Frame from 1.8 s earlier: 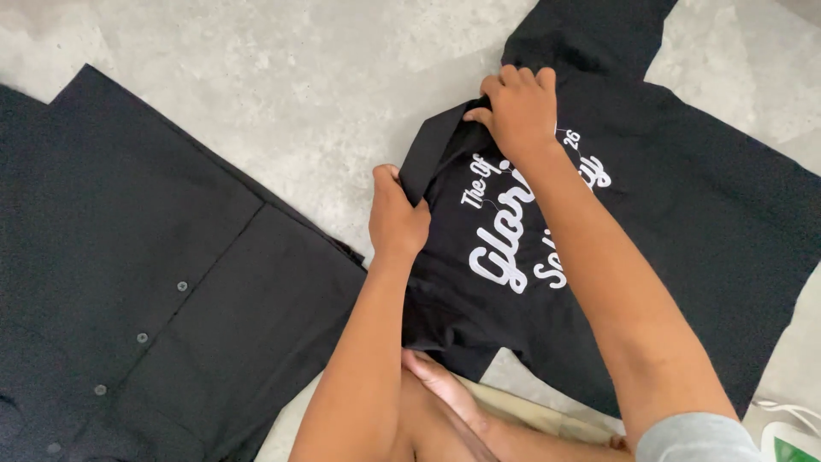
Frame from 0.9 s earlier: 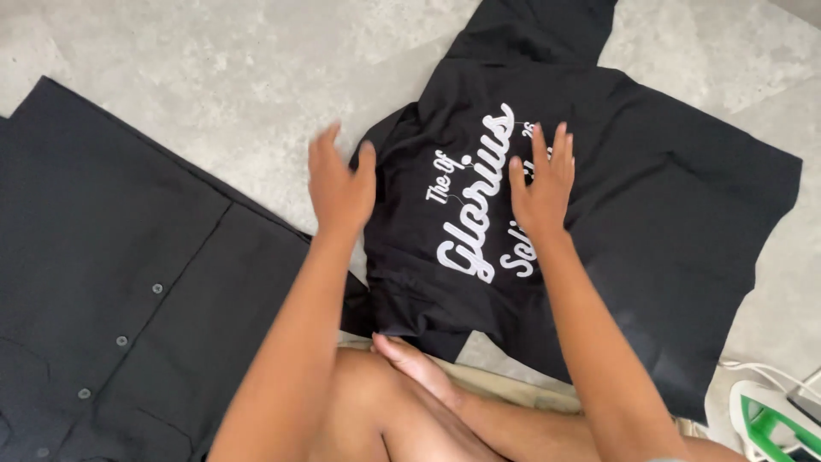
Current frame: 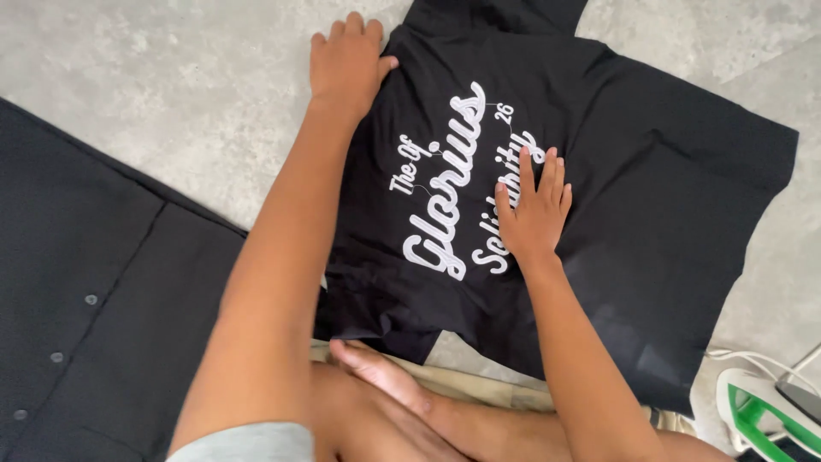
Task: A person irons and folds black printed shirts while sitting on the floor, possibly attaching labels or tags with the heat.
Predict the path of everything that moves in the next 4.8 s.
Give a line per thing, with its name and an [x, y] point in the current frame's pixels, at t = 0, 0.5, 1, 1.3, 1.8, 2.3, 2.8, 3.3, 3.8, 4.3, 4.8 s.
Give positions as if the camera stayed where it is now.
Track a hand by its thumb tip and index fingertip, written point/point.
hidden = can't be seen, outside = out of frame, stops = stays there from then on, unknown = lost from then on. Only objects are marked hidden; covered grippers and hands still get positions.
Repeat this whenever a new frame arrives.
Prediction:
black collared shirt with white lettering: [558, 205] [545, 231] [545, 231] [545, 237] [558, 235] [554, 230] [549, 230] [549, 229] [552, 249] [554, 249] [549, 225]
left hand: [395, 60]/[372, 37] [383, 216]/[377, 158] [469, 303]/[480, 234] [560, 357]/[561, 314] [570, 381]/[576, 340] [561, 375]/[571, 341] [560, 380]/[571, 343] [563, 384]/[577, 342] [532, 397]/[498, 307] [556, 334]/[540, 290] [556, 328]/[547, 278]
right hand: [503, 184]/[525, 150] [439, 273]/[450, 221] [559, 375]/[587, 308] [631, 333]/[649, 307] [688, 335]/[719, 320] [699, 353]/[701, 357] [689, 348]/[693, 347] [670, 300]/[675, 298] [622, 374]/[661, 325] [585, 292]/[611, 257] [685, 226]/[720, 218]

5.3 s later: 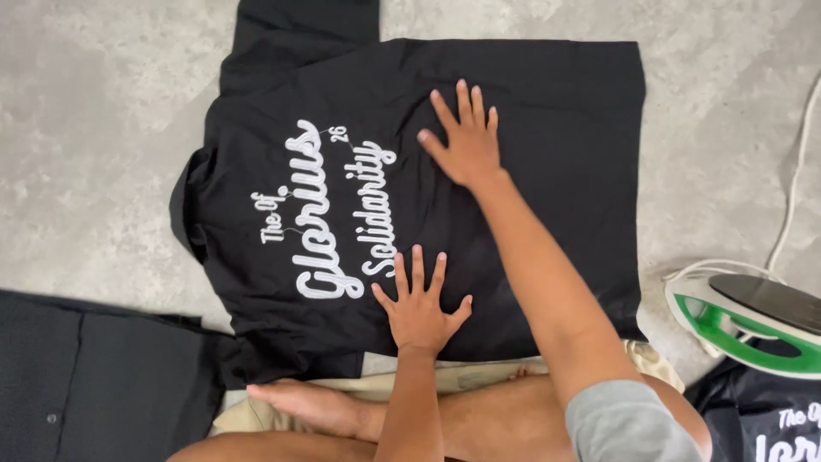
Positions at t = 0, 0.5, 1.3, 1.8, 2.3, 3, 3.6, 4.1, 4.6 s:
green and white iron: [753, 327] [753, 327] [753, 327] [734, 325] [731, 319] [712, 306] [631, 262] [451, 284] [503, 285]
left hand: [468, 299]/[442, 255] [472, 303]/[443, 251] [504, 334]/[483, 276] [551, 352]/[563, 334] [534, 351]/[548, 326] [565, 346]/[562, 303] [390, 344]/[381, 304] [401, 345]/[385, 310] [404, 332]/[386, 308]
right hand: [422, 134]/[435, 92] [535, 152]/[567, 111] [599, 310]/[591, 277] [711, 364]/[752, 369] [716, 332]/[725, 335] [706, 323]/[704, 329] [613, 281]/[648, 268] [413, 275]/[454, 260] [466, 289]/[508, 266]

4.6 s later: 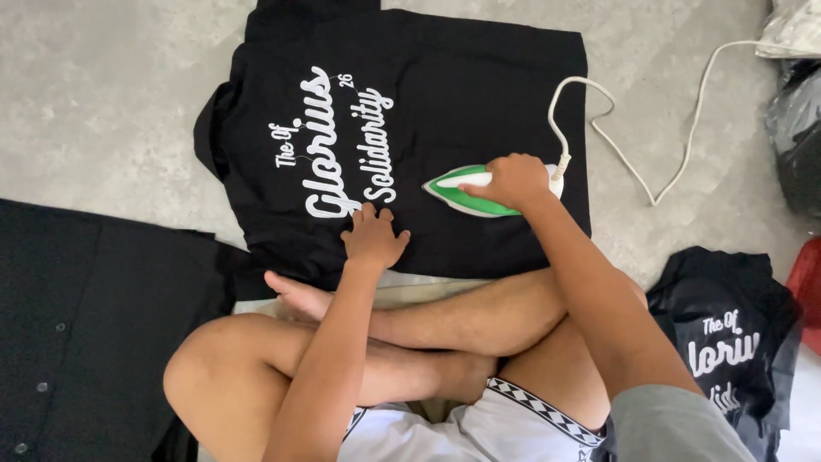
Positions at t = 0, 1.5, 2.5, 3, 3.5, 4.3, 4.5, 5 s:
green and white iron: [488, 189] [537, 185] [543, 178] [544, 181] [481, 185] [425, 167] [400, 168] [314, 165]
left hand: [406, 234]/[388, 220] [393, 231]/[380, 222] [393, 230]/[380, 221] [394, 232]/[380, 222] [402, 264]/[391, 236] [348, 257]/[331, 213] [346, 271]/[331, 217] [345, 265]/[339, 217]
right hand: [459, 187]/[490, 178] [515, 167]/[548, 170] [522, 153]/[555, 160] [522, 169]/[554, 171] [454, 189]/[485, 177] [385, 161]/[425, 155] [359, 166]/[397, 153] [260, 163]/[307, 149]

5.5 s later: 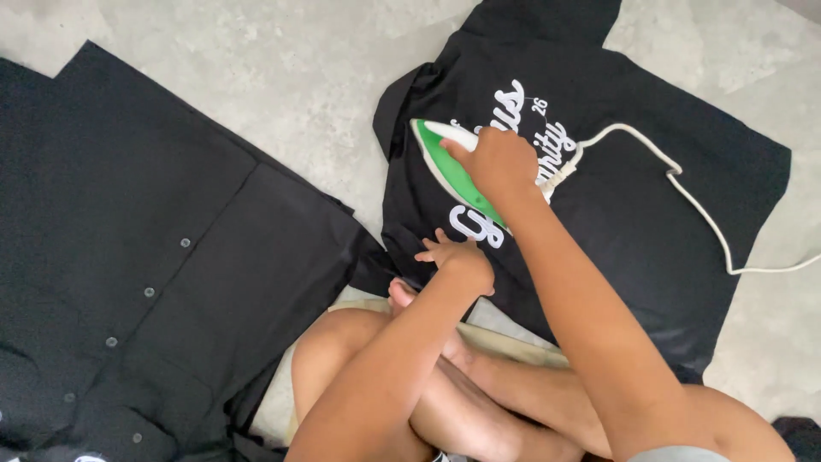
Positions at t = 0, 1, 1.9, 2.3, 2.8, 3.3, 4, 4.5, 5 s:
green and white iron: [468, 171] [464, 171] [473, 162] [501, 190] [539, 241] [530, 213] [514, 176] [513, 133] [506, 108]
left hand: [484, 302]/[472, 240] [497, 305]/[472, 245] [507, 297]/[467, 241] [508, 300]/[465, 243] [509, 311]/[463, 252] [497, 305]/[467, 253] [480, 293]/[468, 250] [492, 289]/[470, 249] [498, 291]/[472, 256]
right hand: [442, 146]/[484, 150] [439, 144]/[474, 149] [443, 141]/[478, 145] [479, 167]/[513, 168] [520, 227]/[547, 225] [512, 186]/[549, 193] [490, 155]/[528, 159] [486, 108]/[527, 109] [479, 77]/[521, 80]

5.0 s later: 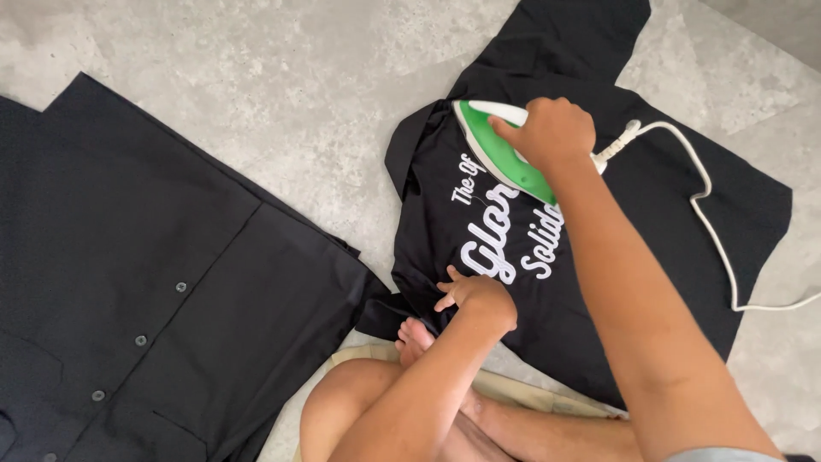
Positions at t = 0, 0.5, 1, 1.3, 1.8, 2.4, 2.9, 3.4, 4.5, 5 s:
green and white iron: [516, 150] [505, 160] [444, 174] [446, 178] [446, 179] [454, 148] [484, 210] [491, 199] [512, 130] [619, 269]
left hand: [508, 336]/[479, 295] [516, 333]/[480, 286] [510, 336]/[479, 290] [507, 340]/[481, 293] [511, 336]/[480, 291] [509, 328]/[485, 285] [511, 337]/[479, 291] [511, 338]/[479, 288] [513, 329]/[483, 289] [514, 316]/[475, 293]
right hand: [489, 121]/[531, 122] [485, 138]/[522, 137] [415, 172]/[451, 161] [416, 176]/[453, 162] [419, 177]/[457, 163] [430, 116]/[474, 136] [456, 217]/[487, 199] [463, 194]/[502, 183] [487, 92]/[532, 107] [604, 235]/[631, 245]

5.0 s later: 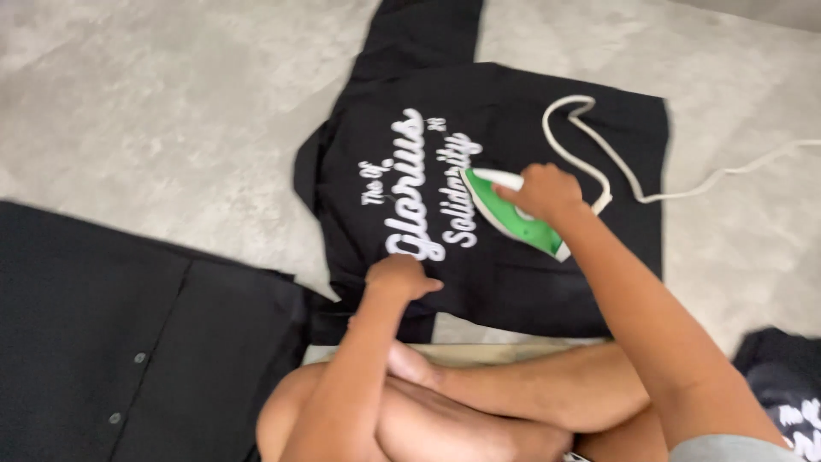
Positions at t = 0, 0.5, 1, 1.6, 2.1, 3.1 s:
green and white iron: [520, 212] [641, 281] [628, 275] [611, 217] [625, 286] [597, 289]
left hand: [442, 281]/[409, 274] [474, 304]/[450, 278] [543, 282]/[524, 251] [545, 287]/[524, 242] [575, 322]/[533, 265] [523, 318]/[500, 300]
right hand: [494, 187]/[526, 189] [624, 266]/[642, 263] [604, 275]/[618, 263] [591, 229]/[613, 215] [605, 274]/[623, 267] [573, 288]/[599, 272]

